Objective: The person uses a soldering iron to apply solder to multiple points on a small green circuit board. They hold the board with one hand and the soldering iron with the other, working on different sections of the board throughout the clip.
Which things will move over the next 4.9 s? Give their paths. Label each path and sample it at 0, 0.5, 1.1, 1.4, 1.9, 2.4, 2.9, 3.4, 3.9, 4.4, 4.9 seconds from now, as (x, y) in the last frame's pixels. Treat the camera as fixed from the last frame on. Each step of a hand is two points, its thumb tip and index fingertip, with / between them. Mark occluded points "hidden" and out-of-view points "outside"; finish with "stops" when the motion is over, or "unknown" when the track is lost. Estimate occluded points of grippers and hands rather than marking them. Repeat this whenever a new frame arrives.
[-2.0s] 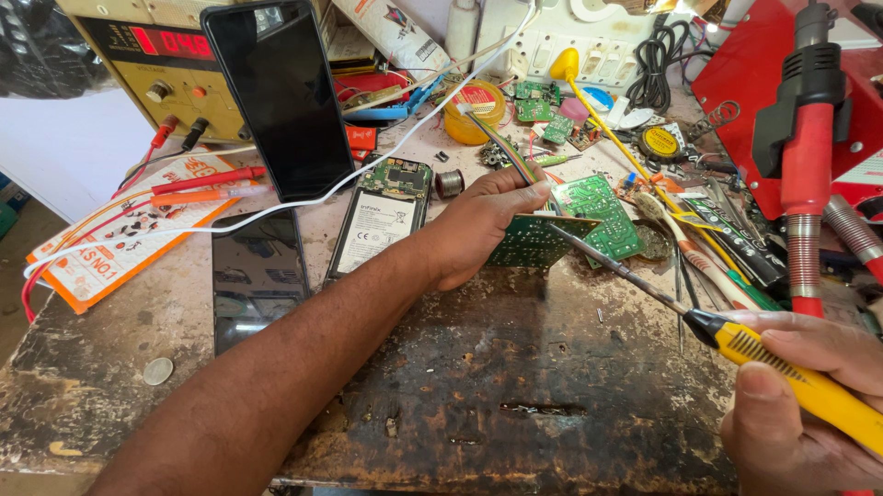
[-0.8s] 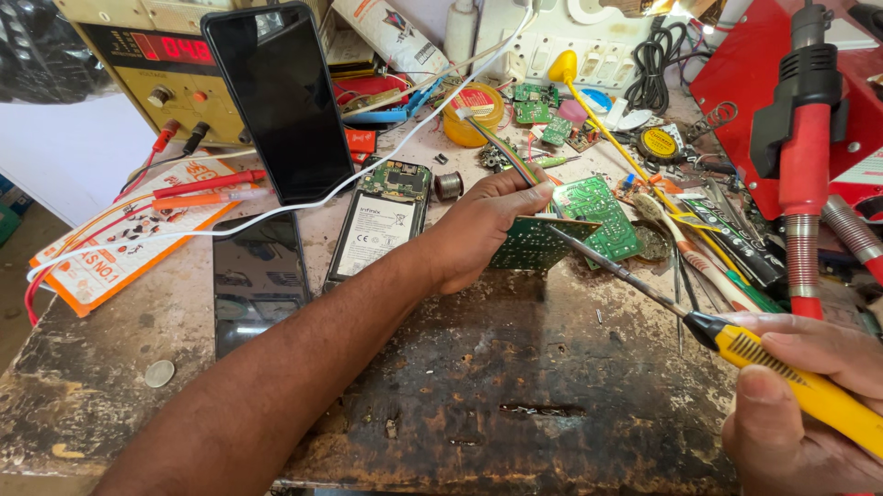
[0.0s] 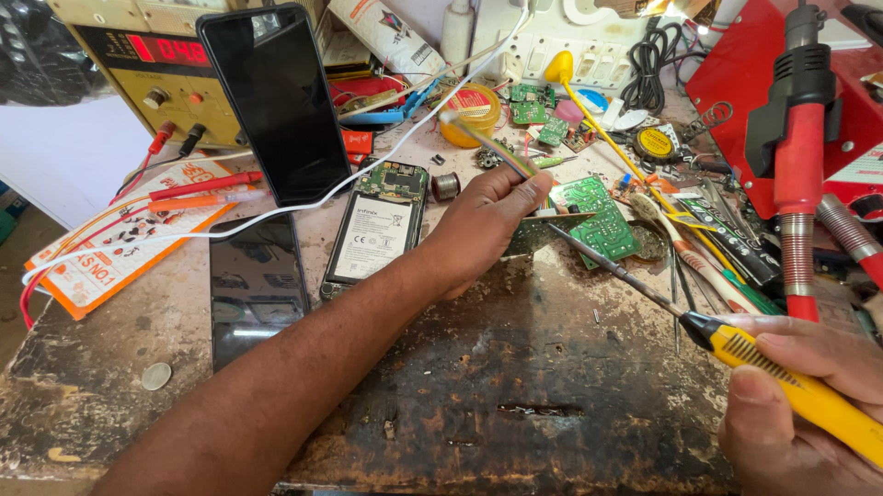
yellow soldering iron: (727, 342) (718, 338) (732, 335) (733, 332) (727, 329) (725, 329) (724, 325) (724, 326) (726, 326) (720, 323) (754, 320)
green circuit board with ribbon cable: (541, 230) (533, 233) (534, 234) (533, 232) (533, 231) (532, 230) (535, 230) (533, 230) (531, 229) (534, 228) (547, 203)
left hand: (546, 178)/(554, 198) (540, 201)/(547, 204) (539, 198)/(547, 196) (536, 195)/(529, 206) (532, 197)/(521, 207) (528, 197)/(512, 208) (533, 187)/(536, 195) (537, 187)/(541, 187) (527, 188)/(532, 191) (529, 185)/(537, 185) (543, 179)/(529, 184)
right hand: (755, 371)/(774, 365) (738, 368)/(765, 352) (763, 379)/(777, 358) (766, 375)/(774, 356) (755, 370)/(767, 353) (751, 367)/(763, 351) (751, 366)/(766, 349) (753, 369)/(765, 352) (756, 365)/(765, 347) (750, 357)/(762, 344) (793, 362)/(788, 345)

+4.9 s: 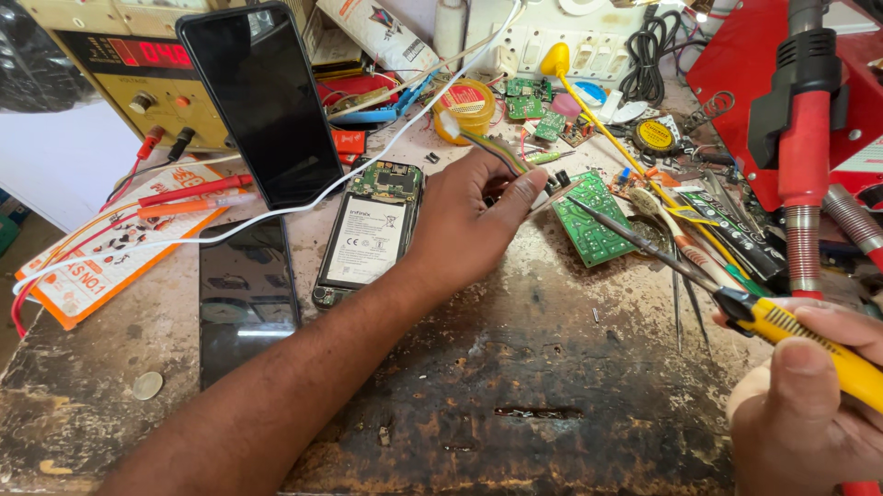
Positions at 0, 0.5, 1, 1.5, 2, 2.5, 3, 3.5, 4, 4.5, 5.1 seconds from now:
left hand: (540, 175)/(526, 180) (533, 189)/(522, 189) (536, 191)/(521, 185) (528, 182)/(521, 186) (531, 186)/(520, 185) (532, 184)/(525, 177) (532, 188)/(524, 184) (537, 184)/(526, 182) (537, 182)/(526, 180) (537, 183)/(527, 177) (544, 192)/(535, 197)

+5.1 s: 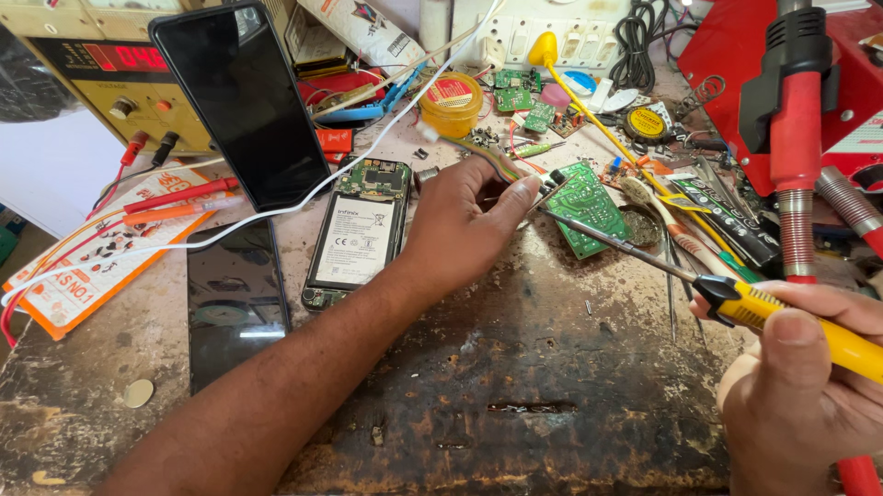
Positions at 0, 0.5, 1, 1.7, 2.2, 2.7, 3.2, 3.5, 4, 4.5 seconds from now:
yellow soldering iron: (741, 302) (742, 302) (749, 300) (765, 294) (770, 294) (771, 308) (764, 304) (755, 305) (738, 309) (731, 310)
green circuit board with ribbon cable: (544, 194) (543, 191) (544, 193) (549, 212) (546, 213) (542, 194) (540, 193) (530, 193) stops
left hand: (535, 184)/(527, 189) (529, 187)/(504, 202) (532, 183)/(530, 192) (533, 217)/(556, 203) (533, 260)/(546, 204) (543, 251)/(529, 182) (541, 237)/(528, 185) (525, 220)/(518, 187) (520, 226)/(517, 190) (517, 226)/(518, 189)
right hand: (795, 329)/(776, 318) (805, 329)/(779, 317) (809, 327)/(781, 317) (828, 317)/(795, 316) (838, 318)/(800, 318) (831, 335)/(794, 326) (819, 332)/(785, 322) (816, 331)/(785, 321) (797, 338)/(771, 326) (800, 338)/(776, 327)

